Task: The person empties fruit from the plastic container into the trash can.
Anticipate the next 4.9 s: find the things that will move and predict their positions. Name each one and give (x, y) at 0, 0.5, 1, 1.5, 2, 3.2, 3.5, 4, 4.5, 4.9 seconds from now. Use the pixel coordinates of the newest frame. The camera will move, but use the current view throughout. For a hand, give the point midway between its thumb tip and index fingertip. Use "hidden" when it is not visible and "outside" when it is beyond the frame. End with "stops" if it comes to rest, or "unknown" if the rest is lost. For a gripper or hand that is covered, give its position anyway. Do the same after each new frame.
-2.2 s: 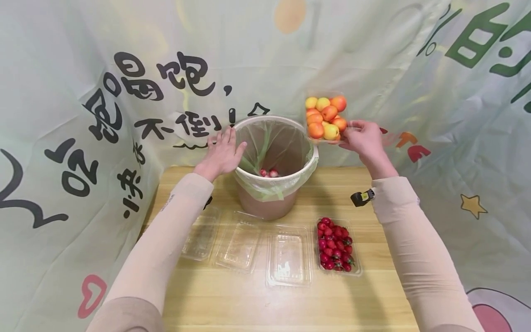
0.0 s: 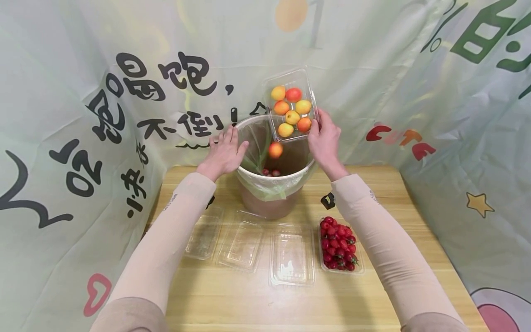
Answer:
clear plastic apricot container: (291, 105) (289, 101) (288, 101) (286, 102) (287, 101) (290, 102) (291, 101) (298, 96) (320, 91) (328, 97)
right hand: (318, 114) (319, 111) (319, 110) (316, 112) (318, 110) (321, 109) (322, 110) (328, 110) (344, 112) (352, 116)

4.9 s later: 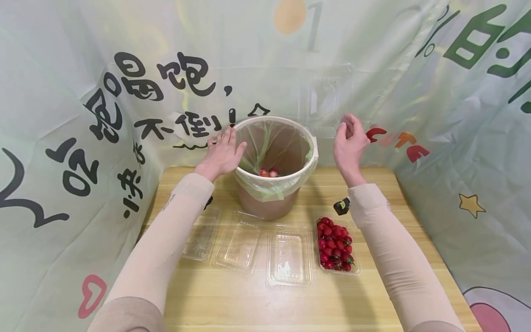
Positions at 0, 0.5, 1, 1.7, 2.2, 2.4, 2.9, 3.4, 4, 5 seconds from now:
clear plastic apricot container: (326, 99) (334, 109) (338, 117) (339, 130) (336, 144) (334, 149) (331, 167) (324, 182) (323, 187) (325, 190)
right hand: (349, 118) (355, 125) (361, 134) (361, 148) (355, 163) (354, 167) (351, 176) (349, 185) (350, 191) (349, 197)

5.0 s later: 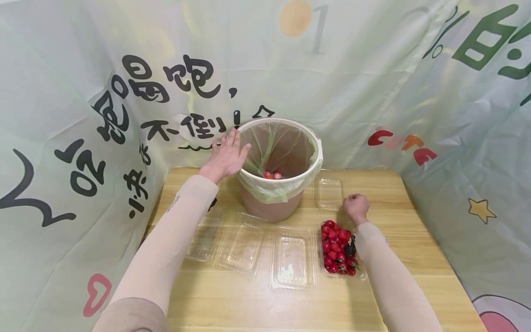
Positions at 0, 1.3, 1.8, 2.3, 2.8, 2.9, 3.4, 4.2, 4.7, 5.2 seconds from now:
right hand: (355, 199) (367, 203) (373, 215) (376, 233) (370, 246) (370, 247) (365, 250) (361, 253) (362, 253) (368, 253)

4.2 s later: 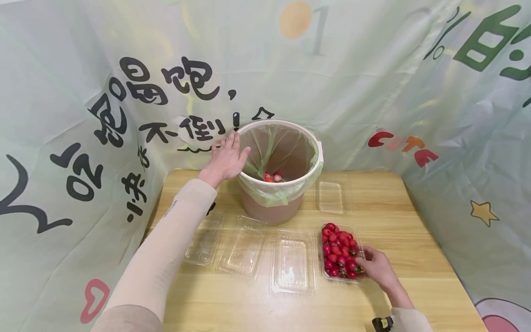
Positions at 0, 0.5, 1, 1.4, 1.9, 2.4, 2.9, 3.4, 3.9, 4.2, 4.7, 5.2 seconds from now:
clear plastic red fruit container: (341, 252) (341, 251) (346, 250) (348, 248) (352, 240) (352, 217) (346, 195) (342, 180) (342, 171) (344, 169) (352, 160) (347, 151)
right hand: (362, 256) (363, 256) (370, 256) (373, 255) (377, 248) (376, 224) (370, 201) (366, 184) (366, 175) (370, 171) (379, 164) (374, 153)

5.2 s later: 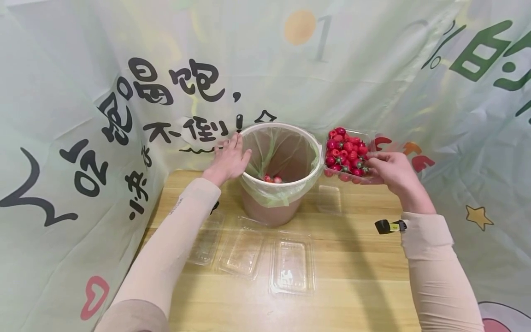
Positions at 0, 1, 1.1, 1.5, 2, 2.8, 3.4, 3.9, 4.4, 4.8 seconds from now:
clear plastic red fruit container: (348, 154) (323, 139) (319, 138) (314, 135) (300, 130) (293, 129) stops
right hand: (373, 157) (347, 143) (343, 142) (336, 139) (322, 136) (314, 135) (318, 130) (316, 129) stops

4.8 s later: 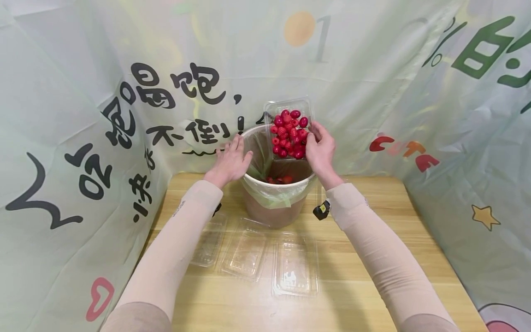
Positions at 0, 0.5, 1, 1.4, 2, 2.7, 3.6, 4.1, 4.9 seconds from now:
clear plastic red fruit container: (290, 129) (289, 128) (295, 120) (296, 118) (294, 118) (294, 117) (292, 117) (295, 117) (331, 115)
right hand: (316, 126) (316, 123) (321, 119) (320, 119) (318, 120) (322, 117) (321, 114) (324, 115) (358, 116)

